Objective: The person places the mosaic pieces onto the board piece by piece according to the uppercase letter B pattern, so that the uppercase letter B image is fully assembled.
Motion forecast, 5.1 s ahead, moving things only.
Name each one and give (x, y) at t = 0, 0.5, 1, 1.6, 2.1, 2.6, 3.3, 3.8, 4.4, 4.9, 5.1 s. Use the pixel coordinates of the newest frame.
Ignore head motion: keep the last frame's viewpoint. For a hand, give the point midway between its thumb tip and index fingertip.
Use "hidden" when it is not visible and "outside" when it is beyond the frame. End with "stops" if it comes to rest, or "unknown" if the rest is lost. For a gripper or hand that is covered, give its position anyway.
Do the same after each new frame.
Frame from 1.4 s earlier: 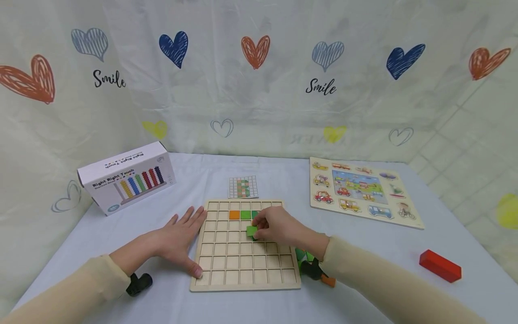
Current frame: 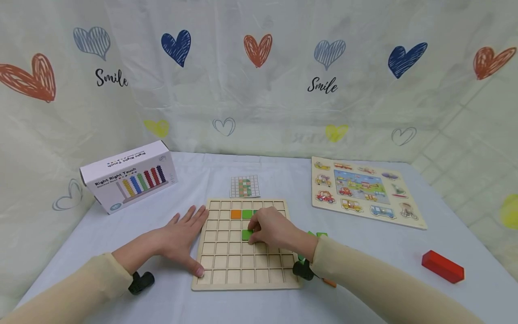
light green square tile: (322, 236) (322, 236) (322, 236) (322, 236) (322, 234) (320, 231) (286, 216) (251, 221) (240, 222) (236, 224) (236, 224)
right hand: (254, 239) (254, 239) (268, 227) (322, 230) (329, 237) (329, 234) (296, 218) (259, 224) (247, 226) stops

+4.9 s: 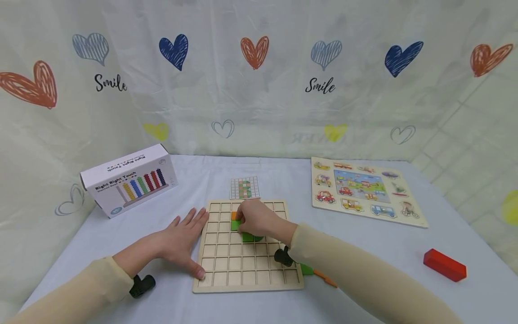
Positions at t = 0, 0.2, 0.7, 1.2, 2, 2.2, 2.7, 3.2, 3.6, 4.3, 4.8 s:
orange square tile: (304, 245) (304, 245) (304, 245) (304, 245) (304, 245) (304, 245) (304, 245) (304, 245) (305, 239) (299, 229) (269, 230)
right hand: (243, 229) (244, 229) (243, 227) (243, 229) (275, 218) (290, 218) (309, 234) (309, 245) (312, 241) (307, 232) (277, 234)

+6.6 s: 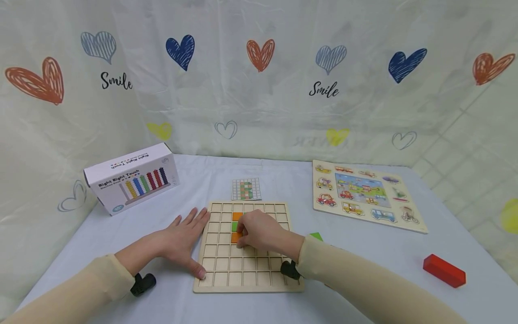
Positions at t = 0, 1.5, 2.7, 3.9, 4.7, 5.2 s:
light green square tile: (316, 237) (316, 237) (316, 237) (314, 236) (273, 234) (239, 246)
right hand: (244, 243) (265, 231) (332, 238) (323, 239) (284, 237) (249, 250)

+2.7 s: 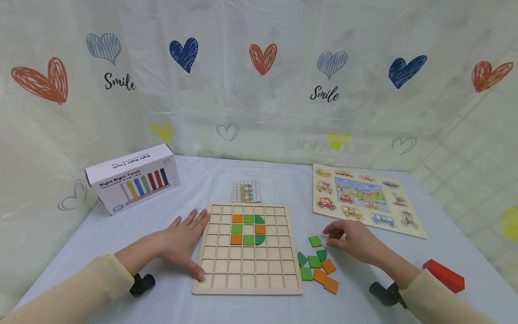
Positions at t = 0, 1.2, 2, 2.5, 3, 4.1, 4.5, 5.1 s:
light green square tile: (316, 241) (314, 239) (273, 236) (239, 248) (234, 250) stops
right hand: (332, 241) (323, 242) (283, 239) (248, 252) (243, 257) (242, 253) (246, 250) (308, 235)

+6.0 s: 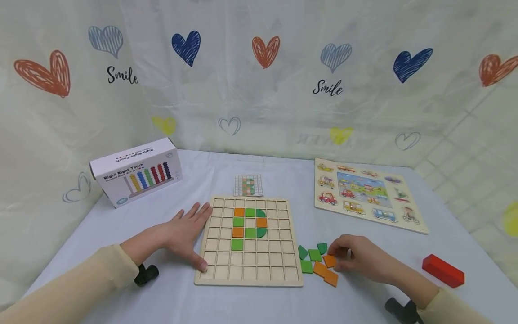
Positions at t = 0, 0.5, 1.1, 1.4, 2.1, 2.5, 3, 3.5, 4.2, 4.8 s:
orange square tile: (330, 261) (327, 253) (280, 244) (265, 244) (251, 244) stops
right hand: (337, 264) (335, 257) (289, 247) (274, 248) (259, 250) (258, 250) (257, 247) (256, 248) (269, 239) (316, 236)

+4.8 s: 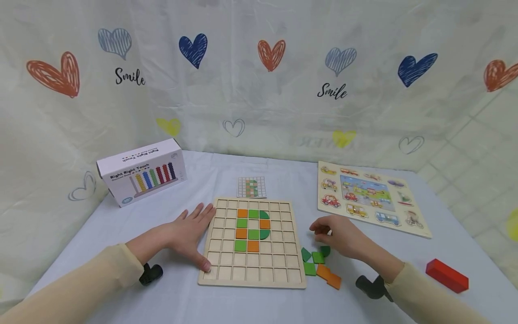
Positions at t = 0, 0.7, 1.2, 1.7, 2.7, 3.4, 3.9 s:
dark green quarter-circle tile: (325, 251) (326, 250) (326, 248) (310, 233) (269, 244) (266, 247) (265, 247)
right hand: (319, 238) (330, 254) (330, 251) (314, 237) (275, 245) (271, 248) (272, 250)

